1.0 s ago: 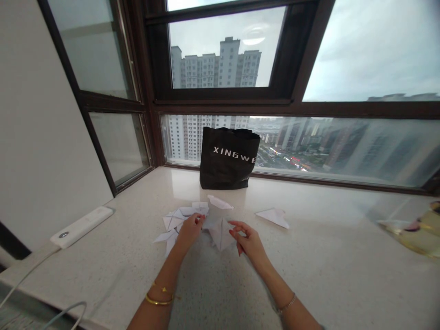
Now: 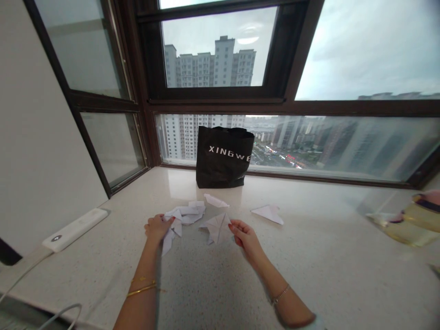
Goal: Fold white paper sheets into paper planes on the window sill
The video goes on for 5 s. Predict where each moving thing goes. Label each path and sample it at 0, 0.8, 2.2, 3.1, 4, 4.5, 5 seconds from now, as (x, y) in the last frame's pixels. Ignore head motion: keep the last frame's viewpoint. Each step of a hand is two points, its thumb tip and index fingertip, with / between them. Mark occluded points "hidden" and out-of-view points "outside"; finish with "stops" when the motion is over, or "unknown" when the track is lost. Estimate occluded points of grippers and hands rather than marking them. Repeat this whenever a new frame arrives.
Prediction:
folded paper square: (217, 227) (220, 226) (219, 230) (221, 233) (238, 221) (235, 223) (232, 225)
folded paper square: (172, 217) (177, 204) (217, 221) (221, 230) hidden hidden hidden
long folded paper boat: (188, 211) (188, 211) (188, 211) (188, 211) (188, 211) (189, 212) (165, 208)
left hand: (172, 218)/(164, 217) (175, 205)/(175, 198) (212, 217)/(214, 215) (221, 223)/(221, 226) (211, 228)/(215, 223) (195, 216)/(195, 209) (174, 205)/(175, 195)
right hand: (229, 226)/(227, 225) (230, 225)/(229, 227) (229, 224)/(224, 226) (224, 229)/(218, 232) (244, 219)/(238, 219) (240, 220)/(233, 221) (237, 221)/(230, 223)

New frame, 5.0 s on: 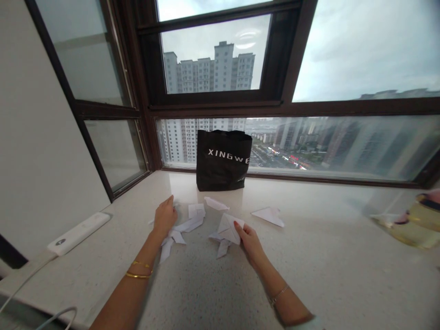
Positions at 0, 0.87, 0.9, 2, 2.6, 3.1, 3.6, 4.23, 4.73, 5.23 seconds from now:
folded paper square: (230, 227) (235, 226) (236, 226) (228, 232) (258, 228) (269, 228) stops
folded paper square: (197, 211) (216, 221) (217, 222) (227, 232) hidden hidden hidden hidden hidden hidden
long folded paper boat: (217, 204) (217, 204) (217, 204) (217, 204) (217, 204) (217, 204) (217, 204) (217, 204) (213, 210) (210, 216)
long folded paper boat: (189, 225) (189, 225) (189, 225) (189, 225) (189, 225) (189, 225) (195, 223) (228, 222) (229, 226) (226, 228)
left hand: (174, 209)/(175, 198) (211, 215)/(206, 216) (214, 219)/(207, 218) (225, 230)/(228, 228) (219, 225)/(220, 224) (209, 227)/(208, 220) (197, 228)/(195, 221) (210, 201)/(212, 195) (216, 213)/(213, 206) unknown
right hand: (236, 224)/(229, 226) (239, 221)/(231, 222) (240, 221)/(232, 222) (231, 227)/(227, 228) (259, 225)/(262, 233) (275, 227)/(285, 223) (246, 223)/(245, 213) (237, 227)/(234, 234) stops

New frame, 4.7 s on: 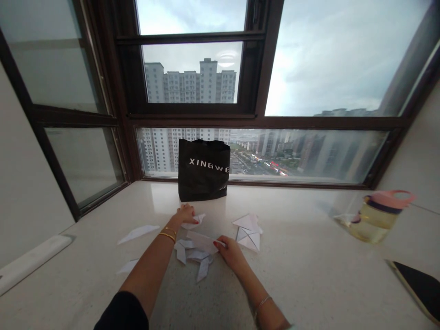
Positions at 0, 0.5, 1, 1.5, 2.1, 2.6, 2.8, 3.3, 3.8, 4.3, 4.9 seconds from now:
long folded paper boat: (194, 221) (190, 229) (185, 240) (194, 246) (193, 261) (187, 261) (192, 262) hidden hidden hidden hidden
long folded paper boat: (202, 241) (199, 243) (196, 235) (185, 272) (193, 251) (191, 254) (188, 260) (188, 259) (194, 253) (205, 242) (208, 225)
long folded paper boat: (138, 233) (138, 233) (138, 233) (138, 233) (138, 233) (138, 233) (138, 233) (138, 233) (138, 233) (142, 230) (191, 228)
right hand: (215, 241)/(215, 249) (214, 240)/(214, 248) (215, 237)/(214, 244) (205, 253)/(208, 250) (214, 236)/(217, 239) (212, 238)/(214, 242) (209, 240)/(212, 244) (209, 240)/(212, 244) (210, 244)/(213, 249) (217, 239)/(218, 242) (223, 229)/(225, 232)

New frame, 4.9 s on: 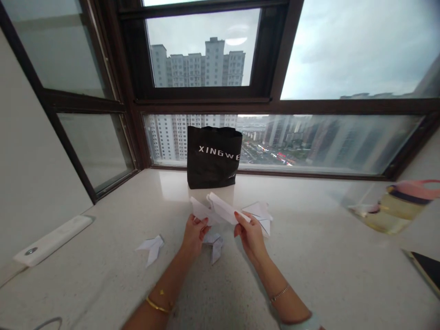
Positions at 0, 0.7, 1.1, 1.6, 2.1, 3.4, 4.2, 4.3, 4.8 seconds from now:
long folded paper boat: (224, 209) (213, 221) (223, 243) (260, 261) (265, 244) stops
two-legged folded paper: (215, 246) (215, 246) (215, 246) (215, 246) (215, 246) (213, 236) stops
two-legged folded paper: (194, 233) (194, 233) (194, 233) (194, 233) (194, 233) (210, 229) (212, 229) (213, 229) hidden
left hand: (209, 220)/(202, 213) (210, 219)/(212, 211) (217, 246)/(213, 221) (251, 256)/(246, 257) (255, 237)/(250, 227) (218, 227)/(219, 218) (214, 223)/(212, 219) (212, 221)/(212, 219) (213, 221)/(222, 234)
right hand: (237, 214)/(238, 217) (223, 222)/(226, 221) (238, 245)/(237, 250) (265, 257)/(265, 260) (277, 240)/(281, 233) (223, 228)/(221, 219) (218, 230)/(219, 222) (220, 230)/(220, 221) (217, 232)/(218, 222)

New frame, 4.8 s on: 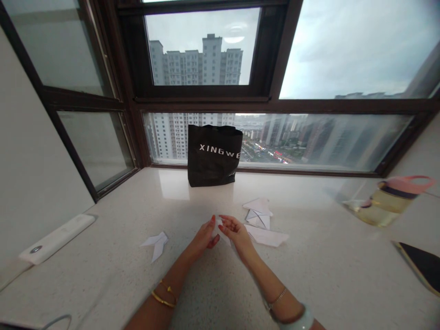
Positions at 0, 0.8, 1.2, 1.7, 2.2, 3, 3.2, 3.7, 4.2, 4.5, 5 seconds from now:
two-legged folded paper: (218, 228) (220, 235) (222, 229) (219, 231) (215, 234) (237, 243) (266, 263) (268, 256) stops
two-legged folded paper: (156, 243) (158, 244) (184, 224) (215, 231) (214, 235) hidden hidden hidden hidden hidden hidden
left hand: (216, 217)/(224, 230) (163, 238)/(156, 237) (192, 227)/(183, 231) (214, 224)/(214, 225) (214, 225)/(219, 230) (228, 236)/(227, 231) (225, 233)/(224, 229) (220, 233)/(221, 234) (204, 223)/(204, 231) (209, 228)/(209, 236) (209, 229)/(210, 236)
right hand: (220, 227)/(220, 218) (219, 230)/(219, 229) (222, 225)/(221, 224) (221, 227)/(219, 226) (221, 226)/(221, 226) (241, 239)/(245, 248) (269, 256)/(276, 264) (281, 253)/(279, 243) (203, 244)/(203, 223) (207, 244)/(205, 228) (206, 244)/(204, 228)

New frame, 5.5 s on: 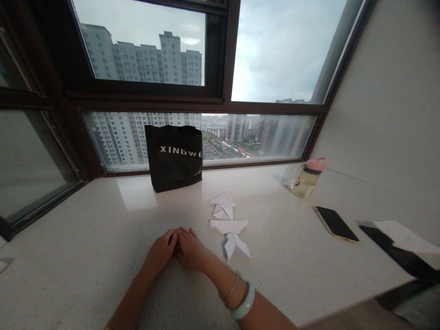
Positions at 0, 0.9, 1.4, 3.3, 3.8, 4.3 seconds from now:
left hand: (176, 234)/(178, 240) (176, 234)/(178, 240) (176, 234)/(178, 240) (199, 230)/(200, 215) (160, 227)/(161, 215) (187, 212)/(190, 204)
right hand: (174, 251)/(172, 234) (174, 251)/(173, 234) (174, 250)/(173, 234) (205, 220)/(199, 218) (220, 205)/(218, 209) (192, 213)/(186, 208)

